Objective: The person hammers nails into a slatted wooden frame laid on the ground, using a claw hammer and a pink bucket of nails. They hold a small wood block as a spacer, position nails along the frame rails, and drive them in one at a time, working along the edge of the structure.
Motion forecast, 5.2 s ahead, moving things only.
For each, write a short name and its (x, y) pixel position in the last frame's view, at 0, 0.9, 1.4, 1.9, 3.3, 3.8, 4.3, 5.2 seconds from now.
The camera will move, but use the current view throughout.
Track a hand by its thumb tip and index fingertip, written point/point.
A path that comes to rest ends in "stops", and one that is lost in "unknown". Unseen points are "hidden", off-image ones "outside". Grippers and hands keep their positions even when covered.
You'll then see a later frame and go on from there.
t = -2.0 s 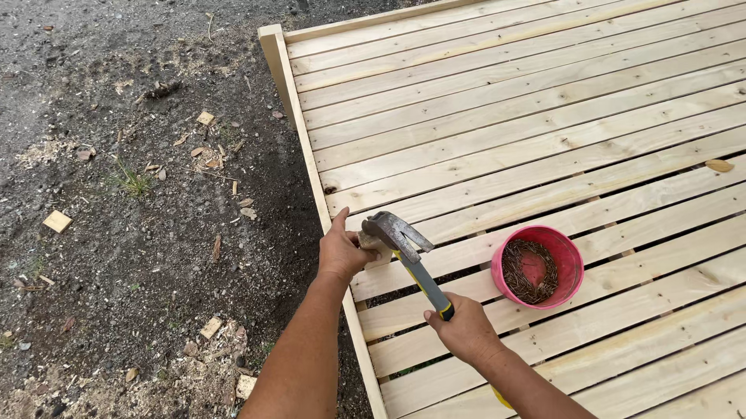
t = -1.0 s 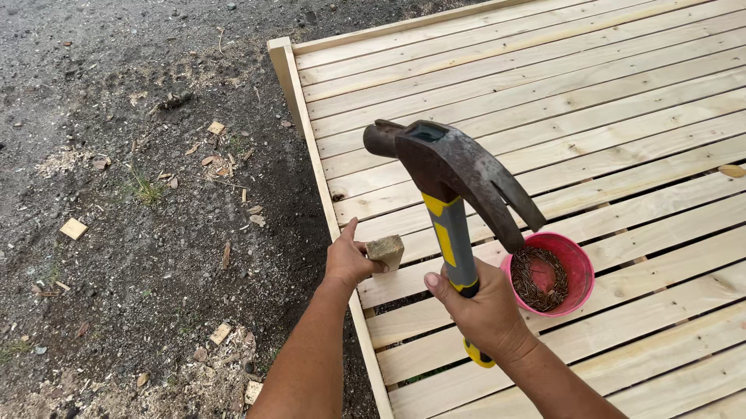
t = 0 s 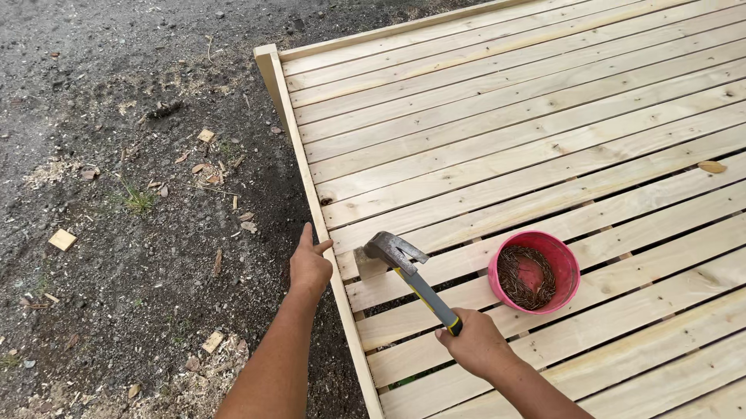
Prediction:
claw hammer with grey, black and yellow handle: (427, 294) (458, 272) (452, 296) (440, 284) (440, 286) (446, 288) (442, 271) (426, 304)
small metal nail: hidden hidden hidden hidden (515, 264) (499, 270) (479, 278) (356, 303)
left hand: (316, 267)/(302, 218) (509, 260)/(521, 247) (523, 293)/(524, 271) (530, 289)/(530, 288) (515, 260)/(520, 258) (499, 270)/(498, 258) (475, 273)/(482, 269) (355, 301)/(354, 299)
right hand: (436, 328)/(450, 331) (456, 309)/(462, 316) (454, 315)/(470, 308) (444, 303)/(455, 307) (449, 312)/(461, 308) (448, 311)/(468, 308) (456, 307)/(466, 301) (432, 325)/(441, 329)

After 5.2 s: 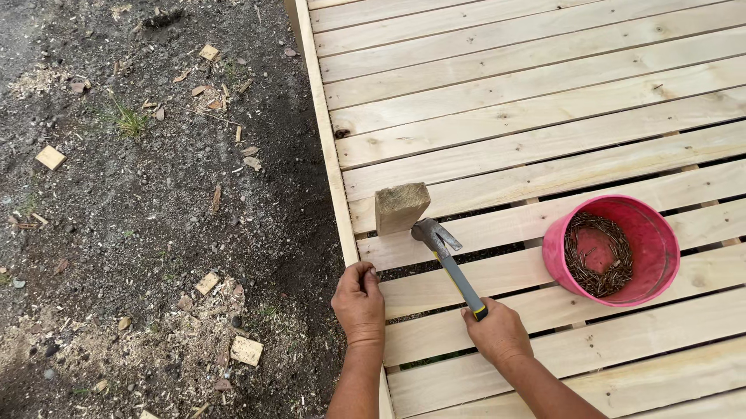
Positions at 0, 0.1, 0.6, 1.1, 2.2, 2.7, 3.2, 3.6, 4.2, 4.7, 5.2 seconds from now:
claw hammer with grey, black and yellow handle: (460, 282) (460, 283) (460, 279) (447, 271) (444, 269) (437, 261) (423, 255) (424, 255) (412, 266) (429, 269) (411, 280)
small metal nail: (369, 271) (370, 270) (366, 264) (360, 252) (355, 246) (356, 242) hidden hidden hidden hidden hidden
left hand: (369, 268)/(368, 265) (368, 268)/(367, 266) (367, 264)/(364, 262) (359, 255)/(357, 254) (359, 248)/(358, 247) (357, 246)/(355, 243) (357, 245)/(359, 245) (364, 255)/(353, 252) (379, 275)/(356, 260) (358, 300)/(337, 256) (367, 293)/(348, 255)
right hand: (466, 309)/(476, 316) (466, 311)/(474, 316) (463, 307)/(475, 308) (450, 304)/(463, 302) (465, 298)/(470, 284) (456, 293)/(464, 279) (443, 287)/(453, 275) (445, 289)/(455, 278) (424, 302)/(437, 303) (430, 312)/(445, 317) (407, 323)/(419, 330)

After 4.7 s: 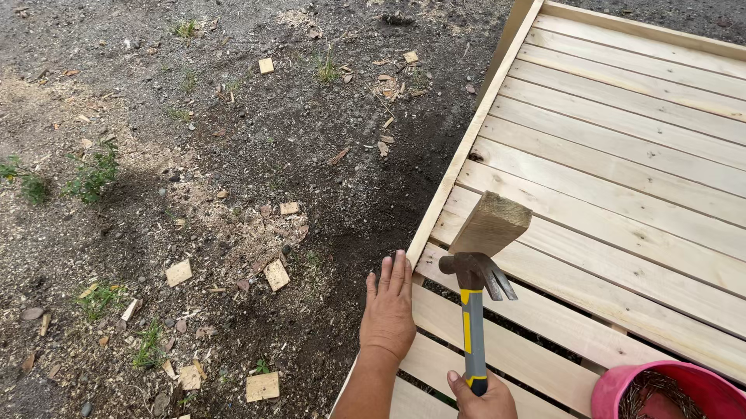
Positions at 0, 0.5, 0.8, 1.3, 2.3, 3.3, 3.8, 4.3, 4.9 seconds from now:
claw hammer with grey, black and yellow handle: (473, 332) (450, 328) (468, 350) (444, 332) (466, 339) (452, 317) (469, 319) (468, 320) (449, 353)
left hand: (398, 304)/(407, 256) (408, 306)/(415, 263) (411, 308)/(418, 266) (417, 301)/(419, 265) (421, 303)/(423, 270) (421, 307)/(424, 275) (419, 306)/(423, 275) (420, 307)/(424, 275) (474, 252)/(463, 181)
right hand: (448, 369)/(458, 385) (421, 361)/(427, 376) (422, 369)/(429, 385) (415, 360)/(421, 373) (424, 359)/(429, 374) (432, 359)/(440, 371) (445, 363)/(456, 371) (444, 363)/(454, 368) (430, 350)/(443, 361)

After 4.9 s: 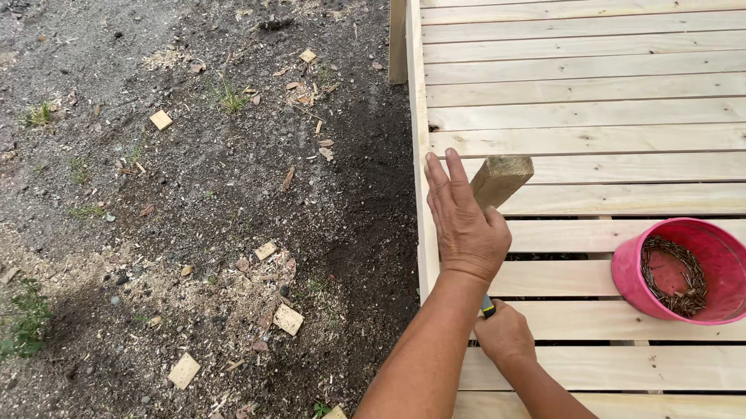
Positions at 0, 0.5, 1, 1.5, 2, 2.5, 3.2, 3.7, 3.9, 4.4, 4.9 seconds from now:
claw hammer with grey, black and yellow handle: (486, 305) (478, 284) (487, 281) (531, 276) (520, 255) (517, 253) (523, 249) (537, 234) (545, 231) (531, 209) (535, 199)
tapered wooden spacer block: (498, 183) (508, 184) (477, 188) (448, 192) hidden hidden hidden (458, 204) (469, 206) (494, 211) (449, 201)
left hand: (485, 210)/(451, 154) (507, 187)/(504, 159) (503, 184)/(499, 188) (441, 207)/(440, 184) (495, 199)/(489, 199) (484, 201)/(479, 202) (490, 202)/(500, 204) (477, 209)/(462, 211) (528, 199)/(513, 208) (508, 213)/(497, 218) (467, 200)/(454, 207)
right hand: (471, 311)/(483, 314) (466, 303)/(482, 315) (510, 312)/(504, 311) (538, 328)/(552, 329) (503, 289)/(523, 299) (499, 284)/(518, 294) (516, 285)/(534, 294) (526, 261)/(541, 268) (529, 251)/(537, 255) (525, 226)/(539, 233) (529, 213)/(542, 222)

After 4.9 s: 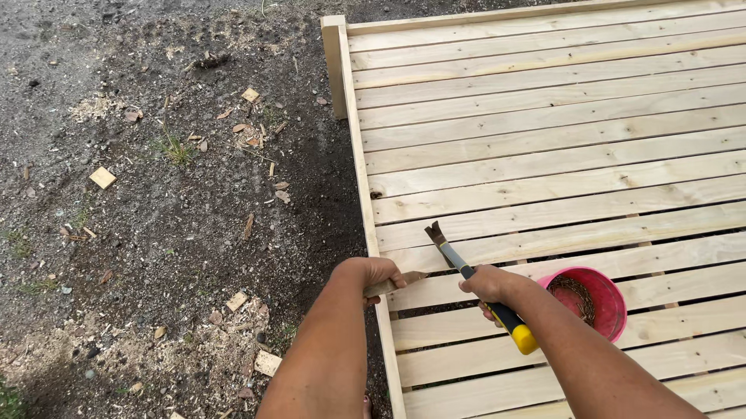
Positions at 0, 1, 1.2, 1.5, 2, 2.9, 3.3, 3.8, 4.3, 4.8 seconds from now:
claw hammer with grey, black and yellow handle: (465, 270) (446, 278) (449, 276) (449, 278) (440, 284) (448, 284) (462, 290) (478, 295) (470, 300) (469, 333)
tapered wooden spacer block: (394, 283) (390, 291) (395, 290) (402, 289) (402, 285) (401, 276) (447, 266) (444, 260) (414, 267) (418, 258)
left hand: (408, 282)/(398, 287) (408, 289)/(395, 292) (435, 284)/(427, 280) (423, 289)/(418, 290) (439, 298)/(426, 295) (401, 281)/(380, 283) (439, 282)/(438, 271) (432, 273)/(437, 261) (402, 275)/(405, 267) (419, 270)/(406, 260)
right hand: (462, 283)/(473, 291) (452, 307)/(455, 299) (455, 306)/(457, 302) (453, 303)/(457, 299) (442, 307)/(446, 302) (461, 317)/(459, 302) (464, 316)/(466, 300) (484, 328)/(480, 303) (462, 332)/(474, 326) (492, 389)/(496, 376)

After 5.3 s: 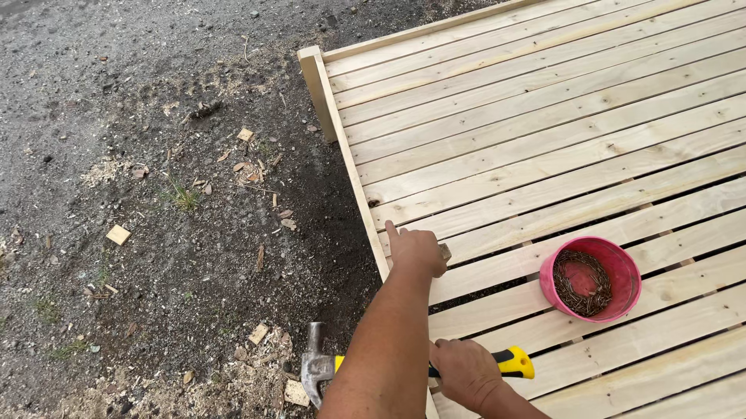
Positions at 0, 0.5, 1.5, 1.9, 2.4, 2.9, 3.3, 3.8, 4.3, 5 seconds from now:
claw hammer with grey, black and yellow handle: (402, 368) (445, 324) (459, 330) (472, 327) (514, 316) (494, 283) (488, 286) (488, 281) (482, 294) (482, 296)
tapered wooden spacer block: (441, 253) (456, 249) (453, 249) (455, 248) (458, 242) (442, 266) (409, 278) (443, 268) (442, 271) (464, 275)
left hand: (429, 267)/(422, 260) (452, 260)/(449, 247) (459, 266)/(446, 249) (460, 264)/(447, 246) (455, 257)/(464, 249) (437, 270)/(431, 266) (406, 296)/(405, 280) (434, 286)/(422, 278) (442, 279)/(429, 287) (461, 287)/(450, 287)
right hand: (443, 366)/(432, 347) (472, 345)/(471, 338) (491, 352)/(487, 346) (513, 345)/(502, 335) (551, 364)/(546, 352) (486, 303)/(492, 307) (485, 312)/(493, 309) (492, 311)/(498, 311) (476, 322)/(479, 322) (477, 325)/(478, 327)

